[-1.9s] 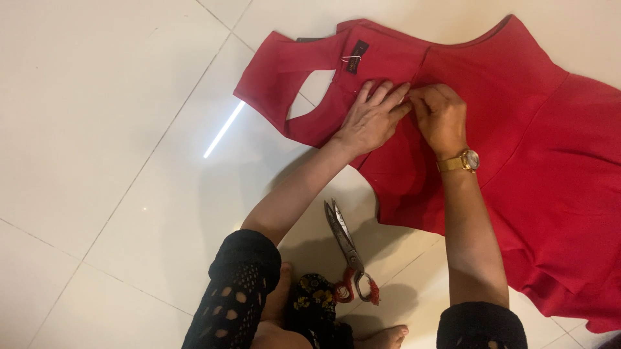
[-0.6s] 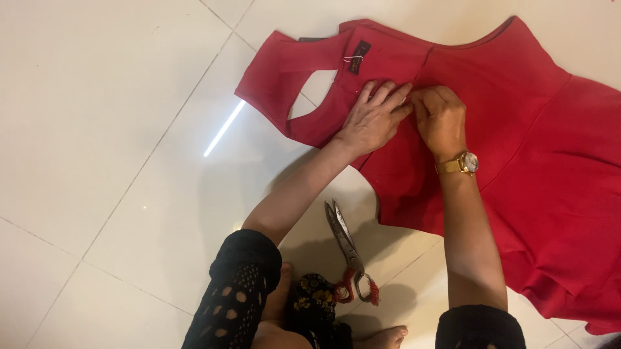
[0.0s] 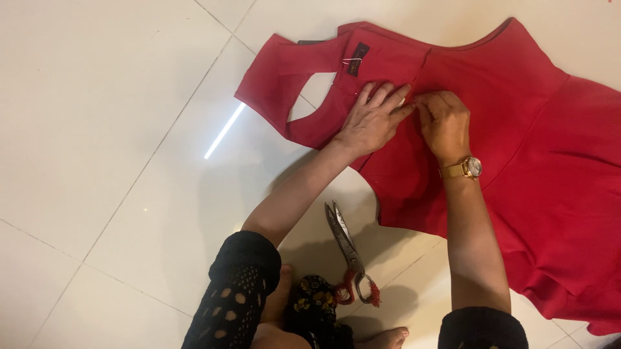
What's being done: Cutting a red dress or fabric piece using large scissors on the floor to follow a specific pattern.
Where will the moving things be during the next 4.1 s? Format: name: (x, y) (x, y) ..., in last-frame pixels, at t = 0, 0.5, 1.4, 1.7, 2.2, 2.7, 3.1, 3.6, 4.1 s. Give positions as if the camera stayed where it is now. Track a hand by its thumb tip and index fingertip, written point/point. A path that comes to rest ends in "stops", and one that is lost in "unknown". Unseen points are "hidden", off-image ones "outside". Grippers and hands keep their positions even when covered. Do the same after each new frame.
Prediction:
large red-handled scissors: (350, 257) (350, 257) (351, 264) (353, 266) (339, 278) (336, 230) (341, 202) (342, 196) (341, 208)
red dress: (526, 176) (526, 176) (526, 176) (526, 176) (507, 183) stops
small pink chalk piece: hidden (454, 127) (401, 263) stops
left hand: (395, 122)/(410, 108) (395, 123)/(412, 105) (325, 166)/(316, 149) (324, 134)/(313, 129) (357, 151)/(351, 157) (357, 163)/(354, 165) stops
right hand: (416, 101)/(417, 101) (453, 128)/(454, 129) (359, 299)/(368, 286) (346, 292)/(359, 289) (324, 303)/(327, 297) (323, 255)/(312, 249) (328, 227)/(318, 223) (331, 220)/(322, 215) (317, 234)/(316, 228)

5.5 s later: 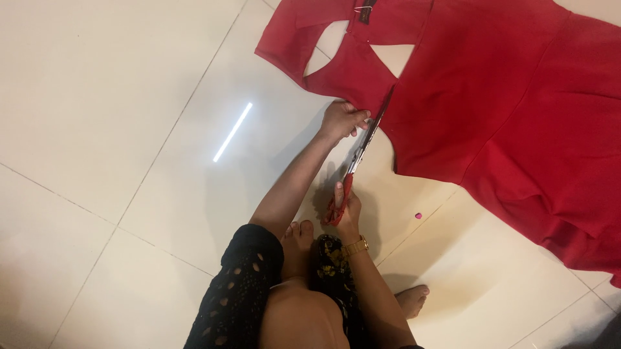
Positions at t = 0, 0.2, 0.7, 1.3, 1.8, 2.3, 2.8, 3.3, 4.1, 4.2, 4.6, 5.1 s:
large red-handled scissors: (358, 157) (357, 157) (364, 147) (367, 141) (369, 136) (375, 123) (377, 121) (377, 117) (389, 93) stops
left hand: (369, 114)/(368, 117) (368, 115)/(368, 117) (367, 115)/(366, 120) (368, 116)/(365, 119) (367, 116)/(365, 119) (367, 116)/(364, 119) (366, 116)/(364, 120) (366, 116)/(363, 121) (379, 70)/(379, 34) stops
right hand: (341, 183)/(337, 196) (342, 184)/(336, 196) (349, 173)/(338, 183) (353, 168)/(340, 179) (353, 160)/(344, 176) (362, 151)/(346, 164) (366, 147)/(349, 162) (365, 141)/(349, 162) (375, 120)/(357, 145) (376, 117)/(358, 142) (376, 113)/(361, 142) (374, 116)/(363, 141)

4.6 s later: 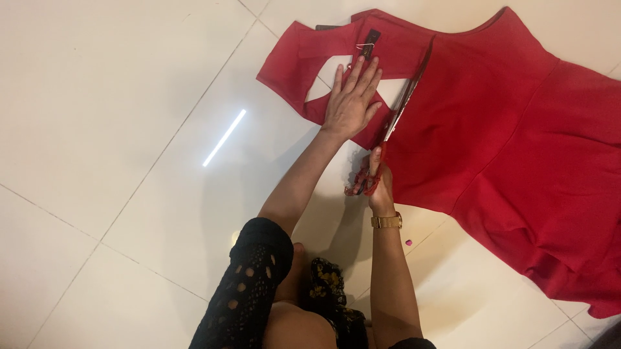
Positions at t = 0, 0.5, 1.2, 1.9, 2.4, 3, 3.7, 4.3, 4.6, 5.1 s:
large red-handled scissors: (392, 124) (391, 123) (397, 111) (401, 99) (408, 87) (415, 77) (399, 89) (342, 204) (344, 206) (343, 209)
red collar piece with black label: (336, 76) (336, 76) (336, 76) (336, 76) (336, 76) (336, 76) (325, 67) (233, 50) stops
left hand: (380, 101)/(381, 68) (378, 102)/(380, 69) (376, 102)/(378, 68) (377, 103)/(377, 69) (376, 103)/(377, 69) (376, 103)/(376, 68) (364, 95)/(362, 60) (381, 160)/(392, 129) (381, 182)/(385, 153) (373, 182)/(370, 161)
right hand: (377, 146)/(361, 171) (376, 148)/(363, 170) (382, 133)/(366, 163) (390, 121)/(366, 143) (400, 105)/(370, 128) (409, 95)/(379, 120) (389, 118)/(368, 143) (327, 240)/(352, 231) (338, 250)/(354, 238) (346, 265)/(357, 251)

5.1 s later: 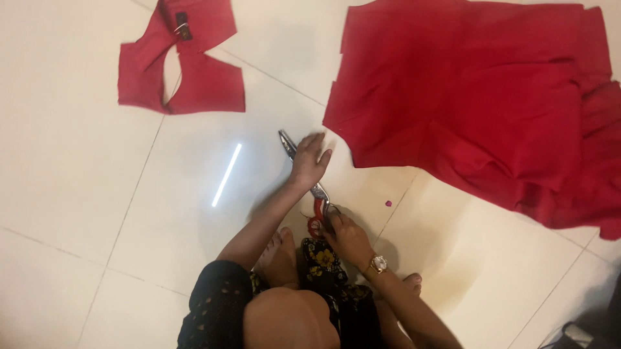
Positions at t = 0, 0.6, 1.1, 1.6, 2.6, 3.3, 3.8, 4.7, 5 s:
red dress: (471, 102) (482, 108) (478, 111) (429, 72) (422, 84) (470, 115) (451, 151) (437, 142) (447, 147)
left hand: (330, 152)/(324, 135) (374, 152)/(366, 156) (350, 151)/(350, 153) (249, 62)/(244, 66) (412, 212)/(388, 195) (497, 230)/(480, 234) (474, 228)/(466, 226) (429, 241)/(429, 219) (426, 257)/(433, 221)
right hand: (324, 233)/(332, 218) (422, 292)/(427, 279) (412, 298)/(409, 292) (431, 295)/(432, 287) (532, 207)/(521, 204) outside (527, 286)/(510, 273) (559, 257)/(521, 247) (607, 210)/(566, 188)

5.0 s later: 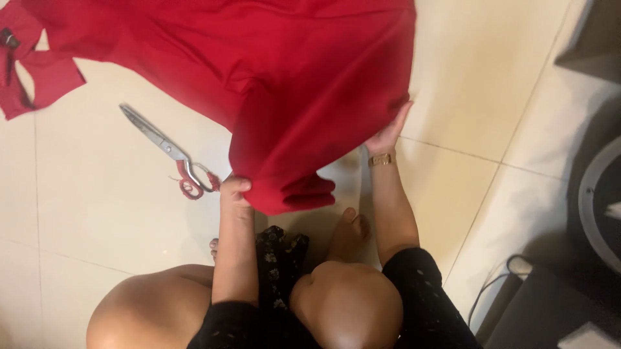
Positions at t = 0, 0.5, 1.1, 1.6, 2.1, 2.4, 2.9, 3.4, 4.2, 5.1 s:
red dress: (281, 73) (289, 38) (332, 56) (339, 65) (340, 78) (340, 80) (340, 76) (342, 73) (340, 79) (345, 91)
left hand: (250, 184)/(259, 148) (275, 167)/(279, 138) (348, 188)/(350, 174) (346, 171)/(340, 159) (347, 170)/(334, 157) (368, 197)/(357, 178) (313, 134)/(315, 137) (291, 117)/(295, 121) (385, 224)/(385, 221) (352, 196)/(335, 180)
right hand: (421, 90)/(388, 80) (463, 40)/(445, 44) (416, 180)/(405, 173) (389, 207)/(387, 204) (367, 212)/(371, 212) (337, 208)/(339, 212) (342, 210)/(344, 214) (342, 212)/(342, 212) (331, 227)/(342, 228) (361, 237)/(360, 234)

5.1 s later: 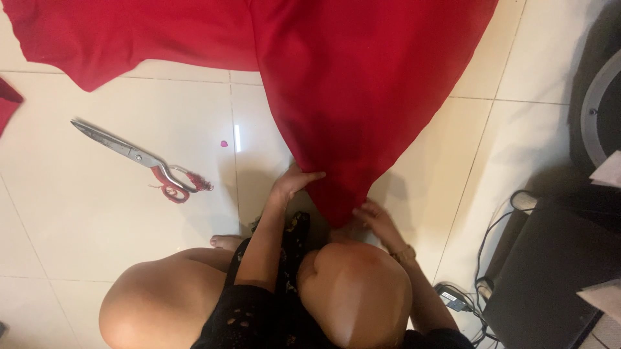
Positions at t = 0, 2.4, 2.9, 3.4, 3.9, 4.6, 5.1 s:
red dress: (306, 53) hidden hidden outside (247, 16) (187, 51) (322, 31)

